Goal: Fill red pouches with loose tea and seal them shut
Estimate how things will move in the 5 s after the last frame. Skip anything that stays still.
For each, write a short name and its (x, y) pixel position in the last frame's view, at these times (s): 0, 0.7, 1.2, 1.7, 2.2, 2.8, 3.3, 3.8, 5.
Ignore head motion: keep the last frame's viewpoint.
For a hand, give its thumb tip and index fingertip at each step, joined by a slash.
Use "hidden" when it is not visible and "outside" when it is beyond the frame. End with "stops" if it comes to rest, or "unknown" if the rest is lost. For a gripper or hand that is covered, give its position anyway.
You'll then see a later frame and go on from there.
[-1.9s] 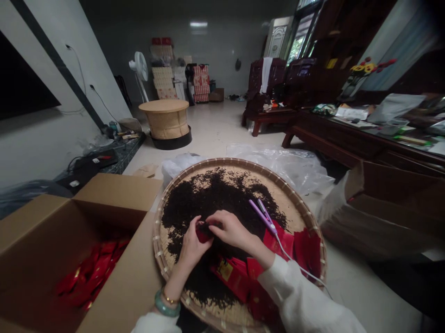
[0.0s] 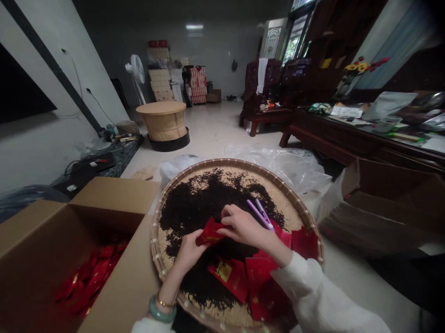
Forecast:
red pouch with gold label: (211, 233) (217, 242) (215, 245) (219, 256) (217, 255) (208, 242) (209, 244) (213, 252) (213, 258)
purple corded heat sealer: (261, 216) (261, 216) (261, 216) (261, 216) (261, 216) (260, 213) (248, 208) (220, 227) (226, 234)
left hand: (212, 243)/(213, 236) (223, 249)/(221, 235) (216, 249)/(219, 239) (224, 249)/(222, 239) (227, 252)/(225, 241) (218, 239)/(214, 233) (220, 241)/(215, 235) (226, 247)/(221, 239) (212, 227)/(215, 225)
right hand: (218, 232)/(222, 230) (218, 224)/(220, 210) (215, 246)/(217, 250) (215, 235)/(221, 240) (213, 239)/(224, 244) (255, 216)/(259, 204) (247, 213)/(245, 205) (220, 231)/(217, 232) (209, 234)/(213, 233)

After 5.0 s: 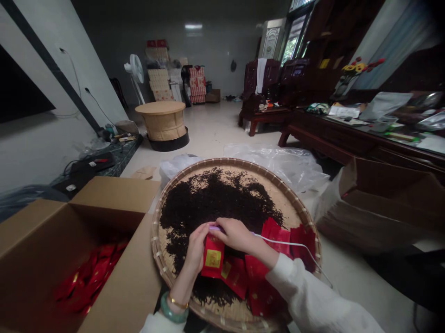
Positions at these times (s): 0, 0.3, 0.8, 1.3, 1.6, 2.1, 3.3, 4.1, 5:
red pouch with gold label: (213, 254) (214, 249) (216, 247) (219, 246) (218, 247) (218, 249) (218, 249) (217, 244) (216, 262)
purple corded heat sealer: (225, 231) (224, 227) (224, 225) (225, 223) (223, 226) (225, 227) (224, 227) (242, 222) (250, 222)
left hand: (211, 225)/(215, 223) (219, 233)/(221, 230) (229, 252)/(225, 244) (231, 250)/(226, 243) (211, 225)/(215, 219) (212, 219)/(218, 218) (210, 219)/(217, 219) (220, 231)/(219, 229) (215, 238)/(203, 222)
right hand: (209, 231)/(213, 230) (209, 224)/(214, 228) (211, 219)/(216, 224) (209, 219)/(213, 225) (209, 224)/(211, 227) (208, 226)/(209, 226) (209, 226)/(216, 227) (227, 212)/(228, 213) (218, 241)/(220, 229)

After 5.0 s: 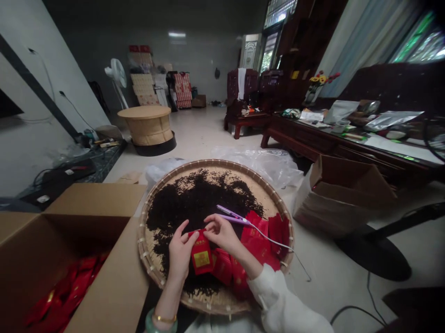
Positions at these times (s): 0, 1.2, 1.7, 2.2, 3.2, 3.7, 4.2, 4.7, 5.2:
red pouch with gold label: (221, 266) (221, 266) (223, 267) (221, 262) (208, 248) (206, 239) (207, 242) (202, 240) (198, 240)
left hand: (199, 231)/(189, 219) (194, 257)/(194, 251) (215, 271)/(224, 260) (216, 266)/(221, 258) (207, 233)/(201, 237) (200, 237)/(204, 234) (198, 240)/(205, 237) (187, 229)/(195, 232) (194, 246)/(199, 225)

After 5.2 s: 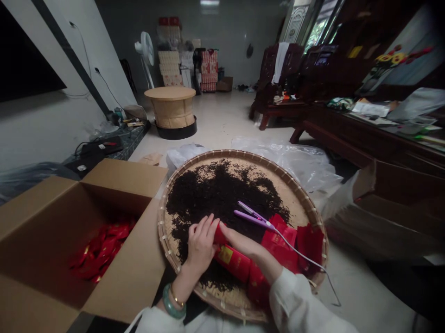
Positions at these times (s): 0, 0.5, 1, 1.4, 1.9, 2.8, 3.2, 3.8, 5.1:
red pouch with gold label: (218, 234) (195, 227) (200, 227) (200, 229) (206, 231) (211, 235) (211, 235) (212, 238) (217, 242)
handful of dark tea leaves: hidden hidden (216, 220) (218, 219) (229, 207) (228, 200) (222, 209) (216, 224) (216, 232)
left hand: (212, 239)/(219, 219) (200, 227)/(196, 212) (201, 229)/(198, 213) (203, 232)/(200, 220) (200, 221)/(203, 221) (215, 226)/(217, 227) (214, 231)/(216, 233) (209, 232)/(211, 234) (209, 242)/(210, 244)
right hand: (218, 223)/(203, 229) (215, 228)/(215, 201) (206, 225)/(205, 217) (209, 217)/(208, 214) (234, 195)/(226, 197) (233, 185)/(227, 188) (226, 195)/(220, 197) (220, 227)/(208, 215) (221, 225)/(215, 225)

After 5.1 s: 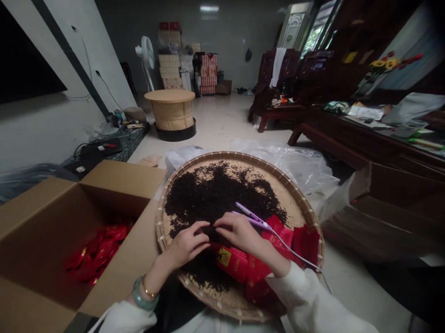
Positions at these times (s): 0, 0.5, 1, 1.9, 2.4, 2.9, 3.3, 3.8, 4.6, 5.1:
purple corded heat sealer: (251, 216) (251, 216) (251, 216) (251, 216) (251, 216) (247, 214) (242, 216) (227, 230) stops
red pouch with gold label: (213, 242) (210, 250) (209, 244) (215, 252) (214, 251) (212, 247) (213, 246) (220, 253) stops
left hand: (206, 242)/(207, 245) (204, 249)/(203, 248) (200, 243)/(203, 244) (213, 236)/(207, 235) (221, 238)/(219, 235) (223, 242)/(220, 236) (224, 243)/(222, 236) (230, 248)/(225, 241) (218, 225)/(222, 225) (218, 225)/(222, 225)
right hand: (218, 226)/(212, 226) (212, 256)/(215, 251) (212, 246)/(214, 248) (215, 233)/(218, 237) (215, 233)/(219, 238) (241, 217)/(242, 205) (237, 224)/(235, 211) (221, 236)/(217, 231) (222, 236)/(217, 224) (221, 237)/(216, 224)

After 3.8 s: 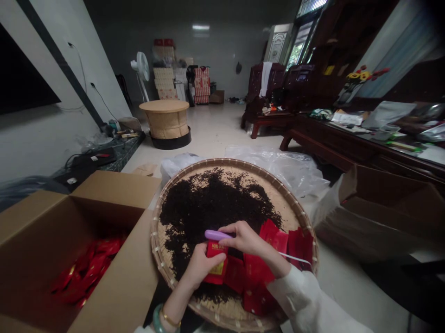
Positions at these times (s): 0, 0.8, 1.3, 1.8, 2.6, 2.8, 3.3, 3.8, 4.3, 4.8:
purple corded heat sealer: (222, 237) (224, 236) (223, 237) (224, 233) (225, 233) (225, 234) (241, 220) (247, 223) stops
red pouch with gold label: (216, 262) (217, 263) (217, 264) (216, 258) (216, 259) (216, 260) (216, 255) (218, 261) (218, 266) (70, 237)
left hand: (226, 256)/(222, 249) (214, 232)/(218, 232) (214, 232)/(218, 233) (224, 246)/(219, 236) (226, 256)/(220, 247) (226, 256)/(220, 247) (227, 257)/(222, 247) (227, 280)/(223, 270) (226, 269)/(224, 265) (149, 236)/(145, 227)
right hand: (217, 244)/(213, 239) (218, 243)/(213, 232) (217, 245)/(212, 232) (218, 239)/(215, 234) (220, 239)/(217, 233) (219, 240)/(216, 234) (228, 218)/(226, 209) (210, 229)/(223, 240) (210, 233)/(227, 241) (222, 246)/(230, 250)

